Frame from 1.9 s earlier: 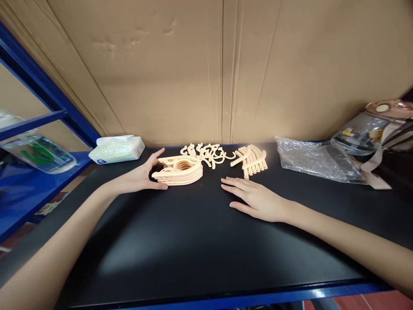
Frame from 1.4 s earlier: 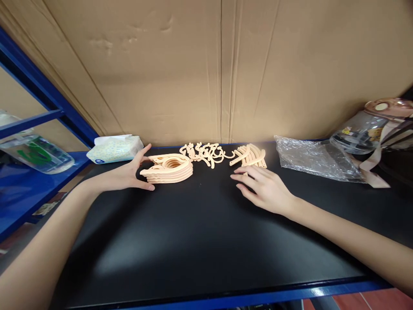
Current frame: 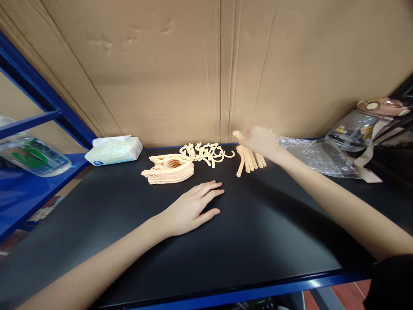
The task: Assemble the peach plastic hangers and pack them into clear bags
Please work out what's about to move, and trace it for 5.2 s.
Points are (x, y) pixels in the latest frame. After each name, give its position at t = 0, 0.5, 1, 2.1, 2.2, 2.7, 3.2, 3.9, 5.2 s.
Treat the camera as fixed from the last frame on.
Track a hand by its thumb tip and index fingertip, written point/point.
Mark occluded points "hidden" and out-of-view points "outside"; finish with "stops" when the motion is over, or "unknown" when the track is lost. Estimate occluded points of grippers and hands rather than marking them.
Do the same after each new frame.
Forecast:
curved peach hanger arm: (248, 141) (227, 198) (235, 203) (233, 202) (233, 203) (231, 199) (232, 200) (231, 205) (232, 206)
curved peach hanger arm: (249, 139) (228, 192) (235, 197) (233, 196) (233, 196) (231, 194) (232, 195) (232, 199) (231, 200)
left hand: (218, 212)/(226, 193) (220, 201)/(221, 193) (215, 201)/(217, 195) (213, 199)/(215, 193) (213, 199)/(214, 193) (214, 201)/(215, 196) (215, 204)/(220, 197) (217, 214)/(219, 202) (215, 205)/(217, 200)
right hand: (241, 142)/(244, 139) (229, 199)/(225, 197) (236, 161)/(245, 152) (234, 159)/(239, 152) (232, 180)/(232, 169) (238, 204)/(231, 195) (239, 210)/(233, 196) (241, 216)/(234, 199) (228, 155)/(231, 158)

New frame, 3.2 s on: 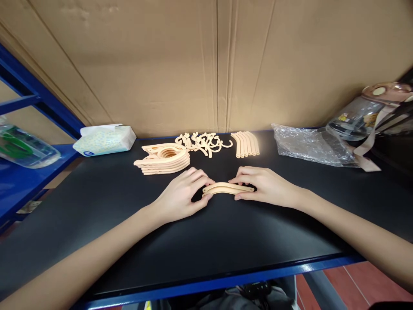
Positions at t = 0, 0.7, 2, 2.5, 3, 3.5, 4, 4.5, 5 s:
peach hanger hook: (226, 146) (226, 146) (223, 146) (217, 156) (207, 173) (206, 173) (207, 178) (204, 178) (204, 178)
left hand: (210, 194)/(215, 187) (212, 204)/(214, 192) (210, 195)/(213, 190) (210, 194)/(212, 189) (206, 183)/(205, 184) (206, 183)/(208, 178) (205, 182)/(209, 176) (205, 184)/(209, 180) (204, 184)/(209, 181)
right hand: (235, 199)/(229, 186) (236, 205)/(230, 189) (225, 145)/(228, 148) (220, 161)/(222, 162) (209, 182)/(215, 180) (208, 179)/(213, 180) (215, 167)/(221, 172) (209, 153)/(212, 153) (207, 148)/(210, 149)

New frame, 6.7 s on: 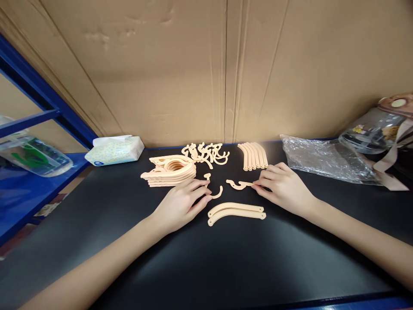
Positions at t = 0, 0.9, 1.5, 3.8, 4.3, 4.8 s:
thin peach hanger clip piece: hidden hidden (215, 155) (260, 144) (253, 158) (251, 173)
right hand: (255, 183)/(259, 187) (253, 176)/(251, 175) (207, 166)/(214, 166) (278, 160)/(278, 164) (275, 161)/(273, 166) (269, 167)/(267, 168)

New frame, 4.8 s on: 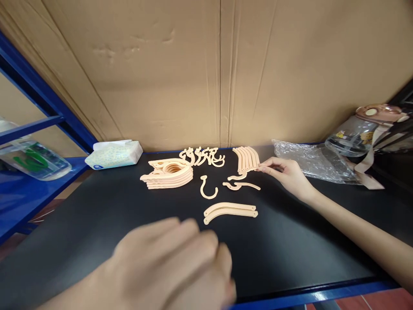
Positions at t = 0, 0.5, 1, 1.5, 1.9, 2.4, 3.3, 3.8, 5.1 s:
peach hanger hook: (204, 190) (204, 190) (204, 190) (204, 190) (204, 190) (204, 190) (209, 187) (212, 180) (235, 189)
right hand: (260, 168)/(258, 170) (261, 172)/(259, 173) (256, 181)/(254, 182) (255, 183)/(252, 183) (256, 184)/(251, 182) (262, 177)/(255, 176) (257, 179)/(253, 182) (254, 181)/(248, 181) (245, 201)/(245, 203)

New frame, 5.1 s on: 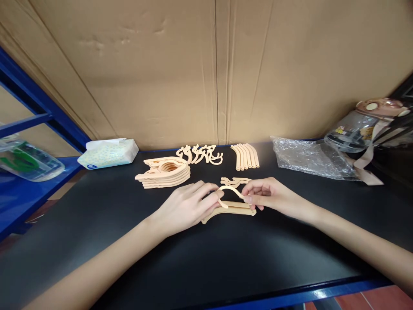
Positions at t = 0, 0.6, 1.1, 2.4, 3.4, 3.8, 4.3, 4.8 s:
curved peach hanger arm: (228, 211) (228, 211) (228, 211) (231, 212) (219, 206) (192, 209) (188, 212) (196, 206)
peach hanger hook: (231, 189) (235, 185) (237, 185) (246, 176) (231, 176) (231, 182) stops
left hand: (219, 204)/(220, 198) (222, 200)/(232, 179) (223, 196)/(231, 176) (219, 224)/(210, 218) (208, 178)/(208, 180) (202, 170)/(205, 178) (216, 186)/(211, 200) (215, 188)/(214, 203)
right hand: (242, 200)/(243, 202) (239, 205)/(245, 207) (239, 209)/(243, 209) (247, 185)/(250, 185) (231, 189)/(235, 186) (230, 193)/(235, 191) stops

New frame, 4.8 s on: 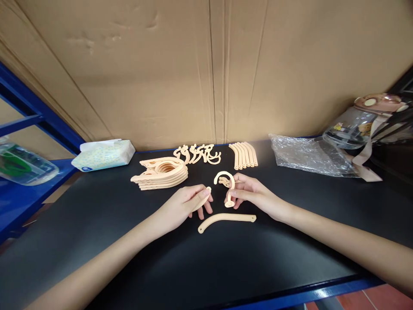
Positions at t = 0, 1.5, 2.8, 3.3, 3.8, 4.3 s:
curved peach hanger arm: (194, 208) (198, 203) (200, 201) (200, 204) (200, 202) (191, 202)
peach hanger hook: (230, 180) (233, 177) (236, 177) (235, 178) (235, 179) (219, 171)
left hand: (213, 189)/(212, 204) (214, 207)/(214, 210) (220, 211)/(224, 201) (220, 210)/(220, 206) (218, 208)/(224, 201) (212, 196)/(215, 192)
right hand: (227, 192)/(233, 191) (231, 189)/(231, 183) (231, 191)/(233, 175) (230, 190)/(229, 172) (228, 192)/(229, 175) (231, 196)/(232, 184)

